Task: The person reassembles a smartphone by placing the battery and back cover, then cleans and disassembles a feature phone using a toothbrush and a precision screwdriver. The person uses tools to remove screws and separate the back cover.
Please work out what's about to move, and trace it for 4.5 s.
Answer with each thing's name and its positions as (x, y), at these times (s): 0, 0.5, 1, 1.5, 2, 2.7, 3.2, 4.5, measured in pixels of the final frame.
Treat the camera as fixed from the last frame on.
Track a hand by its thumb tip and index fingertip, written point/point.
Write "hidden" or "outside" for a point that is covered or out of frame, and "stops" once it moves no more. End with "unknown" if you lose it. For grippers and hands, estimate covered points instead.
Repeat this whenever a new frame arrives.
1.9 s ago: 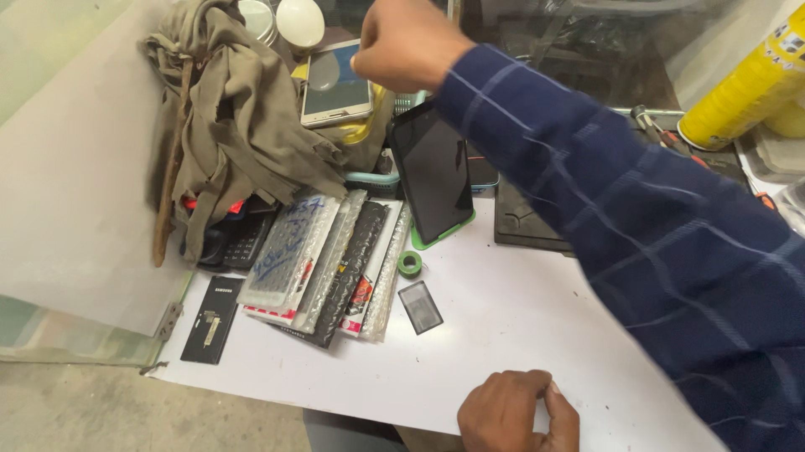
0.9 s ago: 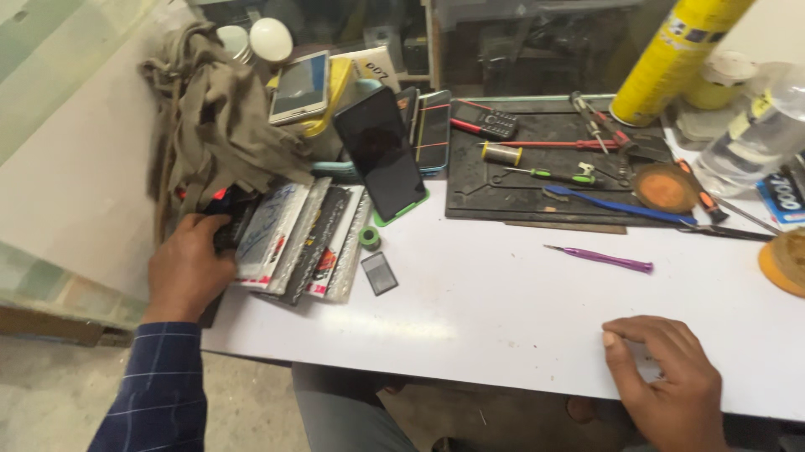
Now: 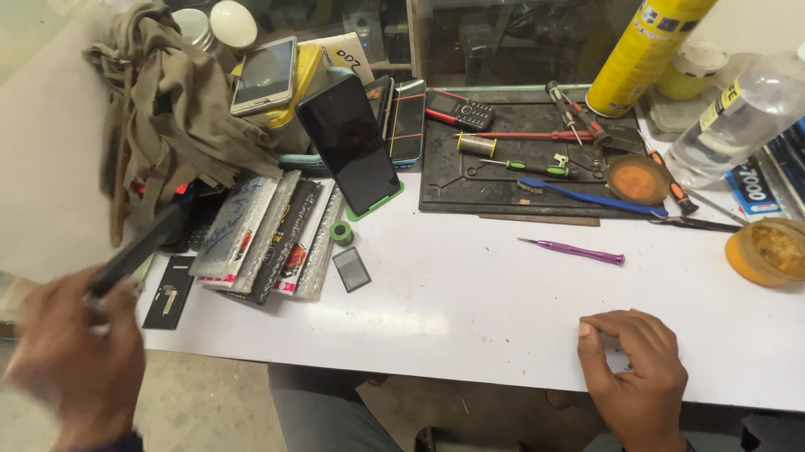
black feature phone: (136, 251) (480, 292) (497, 304) (530, 329) (478, 394) (334, 336) (309, 337) (359, 332)
blue toothbrush: (591, 197) (591, 197) (591, 197) (591, 197) (591, 197) (570, 196) (472, 258) (794, 438)
left hand: (127, 286)/(107, 285) (446, 297)/(441, 290) (476, 323)/(454, 267) (514, 365)/(489, 308) (481, 392)/(455, 336) (302, 334)/(322, 299) (271, 343)/(295, 302) (330, 334)/(337, 297)
right hand: (585, 325)/(589, 325) (604, 298)/(611, 274) (605, 272)/(605, 259) (630, 342)/(620, 315) (545, 407)/(532, 424) (591, 233)/(586, 215) (489, 294)/(473, 277) outside

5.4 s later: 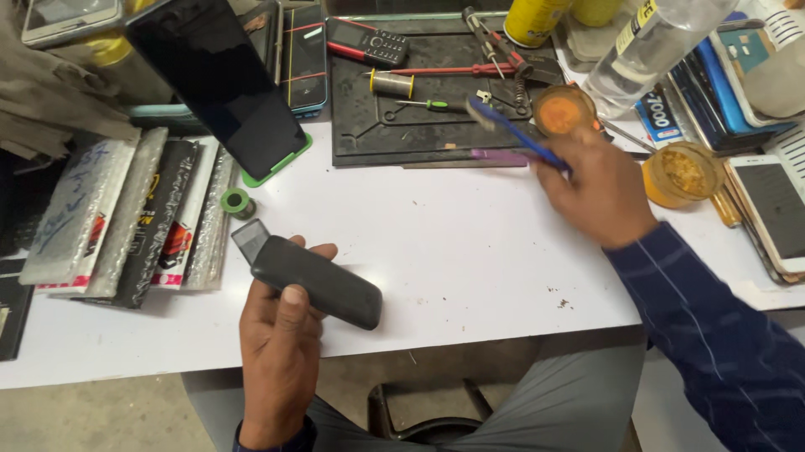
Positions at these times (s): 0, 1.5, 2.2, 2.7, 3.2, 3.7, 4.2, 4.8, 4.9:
black feature phone: (317, 282) (386, 291) (357, 274) (380, 286) (399, 341) (387, 316) (395, 320) (375, 320) (375, 315)
blue toothbrush: (526, 138) (434, 356) (442, 331) (425, 348) (465, 283) (443, 309) (447, 318) (533, 197) (530, 200)
purple precision screwdriver: (491, 156) (473, 122) stops
left hand: (293, 285)/(295, 245) (356, 251)/(397, 220) (319, 249)/(366, 221) (333, 256)/(380, 240) (377, 277)/(414, 251) (360, 279)/(398, 238) (342, 284)/(381, 239) (349, 272)/(399, 253) (350, 267)/(403, 252)
right hand: (537, 172)/(540, 162) (473, 319)/(463, 295) (464, 340)/(459, 318) (462, 336)/(460, 312) (473, 314)/(477, 298) (468, 322)/(475, 309) (469, 338)/(473, 323) (543, 212)/(555, 206) (539, 206)/(552, 191)

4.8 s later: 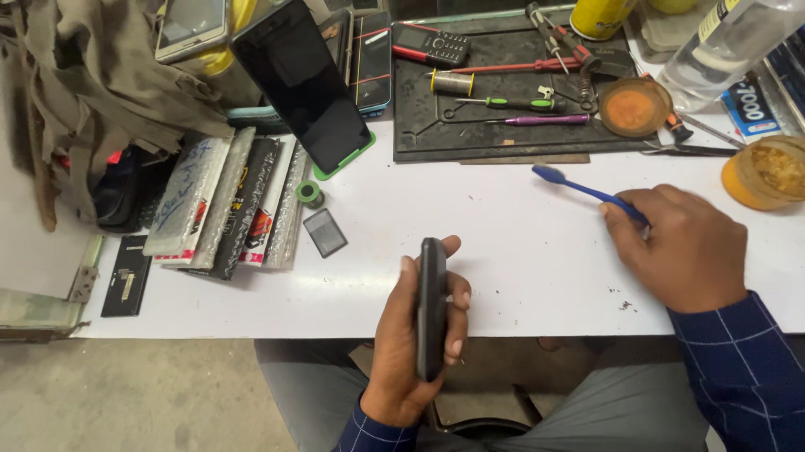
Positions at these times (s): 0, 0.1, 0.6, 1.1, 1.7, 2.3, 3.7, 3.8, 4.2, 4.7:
black feature phone: (430, 309) (431, 304) (501, 178) (528, 177) (527, 186) (535, 185) (549, 198) (548, 205) (544, 194) (523, 183)
blue toothbrush: (599, 195) (595, 197) (637, 173) stops
left hand: (407, 262)/(456, 247) (409, 257)/(460, 246) (509, 147)/(522, 118) (520, 213)/(518, 136) (520, 219)/(515, 143) (527, 221)/(521, 150) (565, 236)/(531, 177) (566, 242)/(530, 179) (556, 213)/(529, 173) (531, 191)/(523, 163)
right hand: (610, 212)/(624, 205) (605, 205)/(620, 190) (559, 115)/(537, 96) (569, 142)/(558, 117) (583, 165)/(586, 141) (583, 178)/(599, 153) (568, 127)/(561, 120) (570, 131)/(563, 126) (572, 124)/(562, 118) (557, 136)/(561, 113)

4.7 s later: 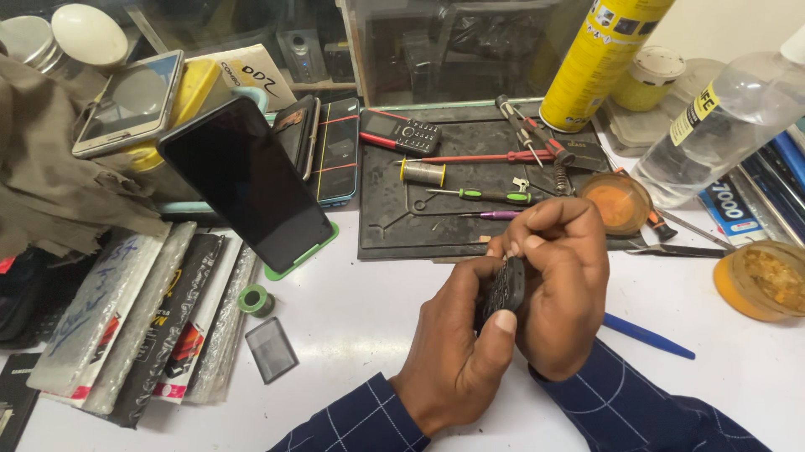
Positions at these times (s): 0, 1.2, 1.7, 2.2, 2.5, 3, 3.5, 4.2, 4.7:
black feature phone: (502, 295) (510, 283) (512, 279) (513, 271) (521, 280) (439, 271) (452, 265) (466, 313) (453, 341)
black phone back cover: hidden hidden hidden hidden hidden (482, 307) (561, 219) (550, 234) (501, 235)
left hand: (512, 313)/(501, 267) (498, 293)/(507, 294) (496, 281)/(507, 296) (498, 274)/(504, 291) (493, 277)/(499, 289) (400, 210)/(447, 226) (414, 201)/(451, 206) (440, 362)/(447, 292) (426, 398)/(432, 320)
right hand: (536, 242)/(539, 218) (538, 243)/(533, 229) (528, 250)/(526, 237) (528, 240)/(524, 226) (544, 238)/(538, 225) (539, 199)/(514, 219) (677, 149)/(635, 180) (669, 151)/(615, 187) (565, 141)/(557, 173)

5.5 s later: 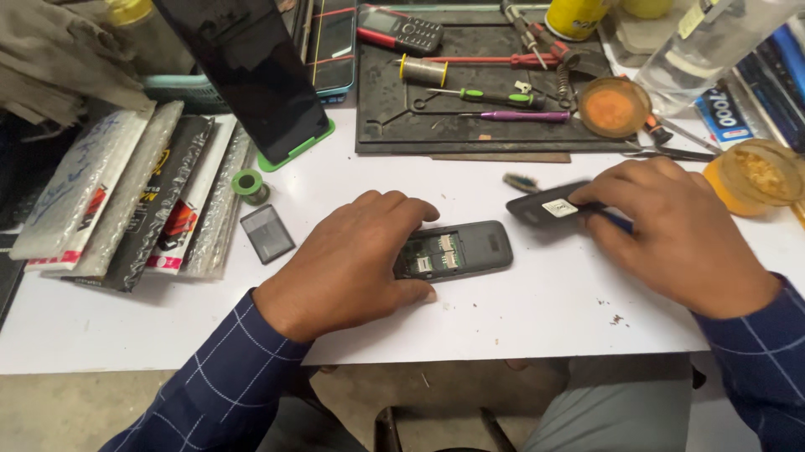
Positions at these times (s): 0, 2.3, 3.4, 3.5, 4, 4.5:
black phone back cover: (556, 205) (580, 177) stops
purple precision screwdriver: (518, 116) (518, 116) (514, 119) (514, 120) (588, 94) (543, 233)
left hand: (426, 296)/(430, 220) (705, 431)/(705, 388) (441, 191)/(442, 170) (436, 194)/(444, 175) (433, 209)/(442, 183) (433, 242)/(435, 216)

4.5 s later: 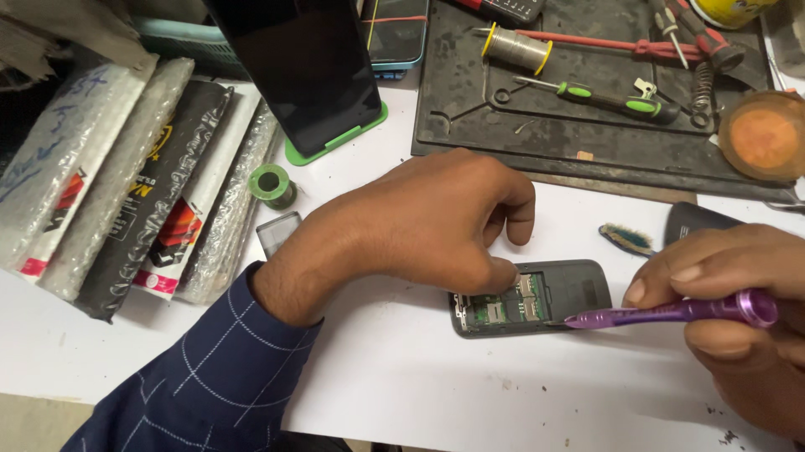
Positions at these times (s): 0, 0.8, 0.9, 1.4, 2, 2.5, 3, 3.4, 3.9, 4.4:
black feature phone: (530, 299) (529, 296) (531, 295) (538, 290) (538, 292) (531, 292) (534, 292) (527, 293) (527, 291) (519, 274)
purple precision screwdriver: (664, 313) (630, 306) (621, 306) (619, 312) (594, 314) (569, 329) (584, 319) (569, 324) (569, 333) (558, 303)
left hand: (497, 281)/(501, 242) (498, 295)/(501, 259) (501, 293)/(506, 256) (510, 284)/(516, 257) (511, 285)/(514, 257) (510, 291)/(517, 252) (506, 290)/(511, 254) (504, 291)/(510, 254) (502, 293)/(508, 254) (496, 265)/(502, 242)
right hand: (724, 327)/(700, 281) (626, 307)/(649, 285) (633, 310)/(678, 306) (651, 335)/(665, 293) (632, 315)/(686, 297) (645, 342)/(599, 301) (630, 334)/(656, 304) (631, 354)/(595, 297) (619, 362)/(597, 321) (586, 312)/(576, 279)

